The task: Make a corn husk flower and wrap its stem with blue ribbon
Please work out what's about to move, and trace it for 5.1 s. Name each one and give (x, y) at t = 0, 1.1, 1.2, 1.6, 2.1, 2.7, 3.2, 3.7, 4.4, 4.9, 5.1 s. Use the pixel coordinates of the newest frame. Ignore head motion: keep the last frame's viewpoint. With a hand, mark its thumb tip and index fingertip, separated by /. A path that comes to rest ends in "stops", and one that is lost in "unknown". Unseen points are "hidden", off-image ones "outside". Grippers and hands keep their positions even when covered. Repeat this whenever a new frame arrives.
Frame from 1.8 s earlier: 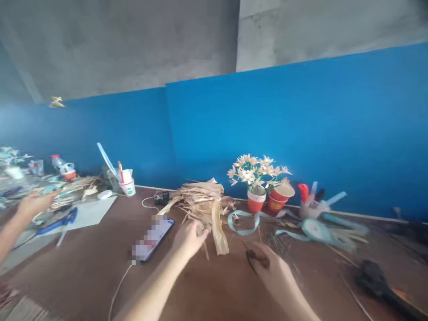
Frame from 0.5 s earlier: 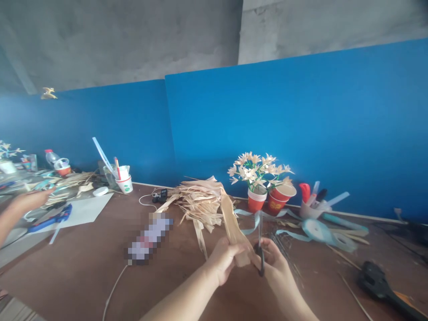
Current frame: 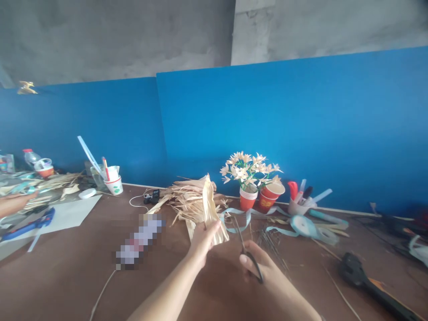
black-handled scissors: (245, 250) (234, 260) (238, 262) (237, 259) (237, 263) (237, 266) (236, 264) (235, 271) stops
left hand: (222, 219)/(217, 232) (223, 219)/(226, 223) (225, 220)/(227, 225) (224, 221)/(225, 230) (223, 221)/(222, 228) (223, 222)/(223, 228) (224, 223)/(225, 228) (219, 218)/(219, 222) stops
right hand: (239, 256)/(242, 255) (229, 266)/(230, 266) (230, 267)/(231, 267) (231, 267)/(230, 273) (230, 269)/(230, 276) (229, 273)/(230, 277) (228, 271)/(229, 277) (231, 284)/(229, 282) (227, 280)/(228, 280) stops

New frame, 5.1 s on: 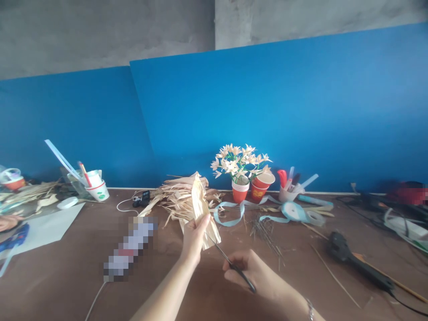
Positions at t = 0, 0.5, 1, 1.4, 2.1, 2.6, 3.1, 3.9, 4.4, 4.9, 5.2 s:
broad dried corn husk: (202, 212) (200, 211) (197, 211) (194, 213) (195, 215) (200, 217) (204, 220) (207, 222) (206, 221) (205, 214) (205, 211)
black-handled scissors: (231, 264) (232, 262) (231, 261) (230, 258) (231, 257) (232, 254) (234, 254) (234, 252) (235, 252) (239, 257) (241, 257)
left hand: (211, 215)/(213, 217) (209, 214)/(211, 217) (206, 213)/(208, 214) (204, 213)/(207, 214) (207, 215)/(211, 219) (213, 218)/(216, 226) (218, 221)/(220, 236) (221, 222)/(221, 239) (221, 222)/(222, 237) unknown
right hand: (224, 276)/(226, 277) (222, 273)/(227, 279) (222, 271)/(227, 278) (222, 269)/(226, 273) (221, 264)/(225, 267) (222, 259)/(227, 263) (222, 257)/(228, 260) (224, 255)/(224, 258) (224, 255)/(225, 257) (232, 266)/(237, 271) (236, 268)/(237, 273)

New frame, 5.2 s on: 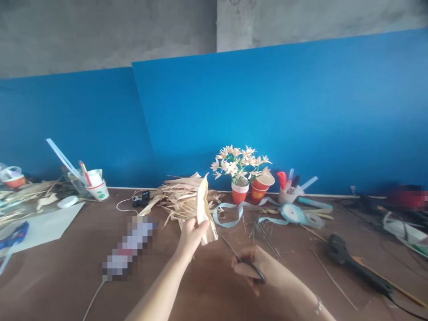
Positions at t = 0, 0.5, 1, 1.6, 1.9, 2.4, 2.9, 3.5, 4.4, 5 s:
broad dried corn husk: (204, 211) (207, 213) (211, 213) (212, 215) (212, 216) (217, 224) (199, 214) (218, 228) (200, 215) (198, 214)
black-handled scissors: (239, 259) (239, 260) (238, 259) (238, 260) (237, 260) (245, 240) (243, 243) (248, 236) (233, 251) (233, 251)
left hand: (210, 220)/(209, 223) (211, 222)/(210, 226) (216, 225)/(213, 231) (217, 227)/(215, 233) (216, 225)/(213, 232) (229, 238)/(229, 231) (215, 222)/(216, 226) (236, 242)/(238, 240) (215, 218)/(218, 230) (213, 217)/(216, 228)
right hand: (234, 269)/(235, 274) (232, 269)/(236, 277) (233, 270)/(234, 275) (232, 269)/(235, 277) (234, 270)/(235, 273) (230, 245)/(238, 241) (231, 245)/(235, 239) (236, 242)/(240, 240) (228, 260)/(226, 258) (227, 256)/(227, 261)

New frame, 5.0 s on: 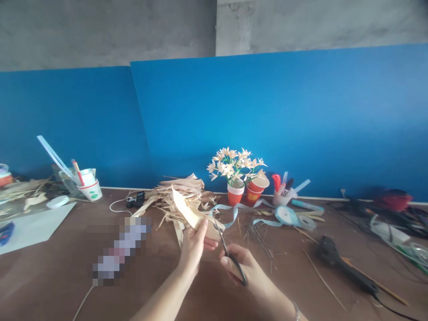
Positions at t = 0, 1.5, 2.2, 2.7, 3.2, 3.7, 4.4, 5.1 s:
broad dried corn husk: (193, 216) (200, 215) (202, 218) (201, 217) (200, 217) (201, 218) (201, 218) (198, 215)
black-handled scissors: (227, 252) (228, 261) (227, 267) (228, 268) (229, 268) (229, 268) (230, 268) (230, 264)
left hand: (209, 218)/(211, 230) (208, 219)/(208, 239) (209, 224)/(205, 243) (208, 222)/(204, 241) (208, 220)/(204, 238) (209, 221)/(204, 237) (209, 223)/(205, 240) (208, 220)/(209, 235)
right hand: (221, 258)/(222, 263) (219, 270)/(223, 276) (221, 278)/(225, 284) (222, 280)/(223, 282) (223, 281)/(223, 281) (223, 282)/(223, 278) (224, 278)/(225, 279) (223, 272)/(224, 275)

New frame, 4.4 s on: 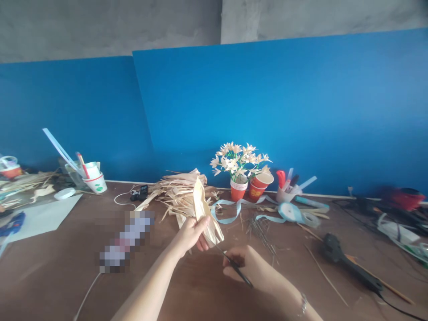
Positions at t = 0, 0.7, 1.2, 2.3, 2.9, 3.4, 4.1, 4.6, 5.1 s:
broad dried corn husk: (204, 212) (201, 209) (199, 208) (199, 210) (202, 204) (208, 206) (213, 210) (188, 199) (199, 204)
black-handled scissors: (232, 261) (232, 258) (231, 255) (232, 251) (233, 254) (235, 254) (236, 254) (234, 252) (232, 249)
left hand: (212, 217)/(208, 233) (211, 214)/(211, 229) (209, 212)/(213, 228) (212, 213)/(212, 225) (210, 218)/(209, 220) (211, 219)/(211, 221) (215, 222)/(214, 228) (204, 211)/(202, 217) (214, 215)/(212, 220)
right hand: (226, 271)/(227, 272) (226, 265)/(226, 268) (222, 264)/(225, 265) (223, 258)/(226, 260) (224, 260)/(227, 262) (228, 262)/(230, 265) (229, 262)/(232, 266) (225, 259)/(228, 263) (223, 253)/(226, 258)

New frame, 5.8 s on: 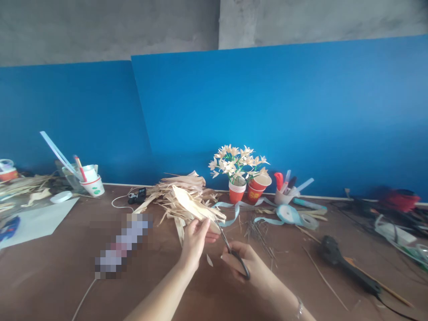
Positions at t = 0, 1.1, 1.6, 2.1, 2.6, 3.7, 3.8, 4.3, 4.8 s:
broad dried corn husk: (195, 207) (205, 207) (209, 209) (208, 211) (205, 210) (201, 207) (198, 207) (193, 206) (194, 209)
black-handled scissors: (230, 251) (230, 256) (231, 260) (230, 262) (230, 264) (230, 261) (230, 261) (231, 259) (231, 257)
left hand: (212, 217)/(210, 224) (210, 217)/(208, 230) (211, 221)/(206, 234) (211, 224)/(206, 229) (209, 221)/(207, 222) (209, 219)/(206, 221) (208, 218)/(206, 220) (207, 217)/(203, 219) (209, 217)/(207, 220)
right hand: (220, 253)/(226, 260) (219, 263)/(226, 267) (224, 269)/(229, 274) (226, 271)/(228, 275) (224, 276)/(225, 276) (226, 271)/(227, 275) (226, 270)/(227, 274) (222, 267)/(227, 270) (223, 265)/(226, 268)

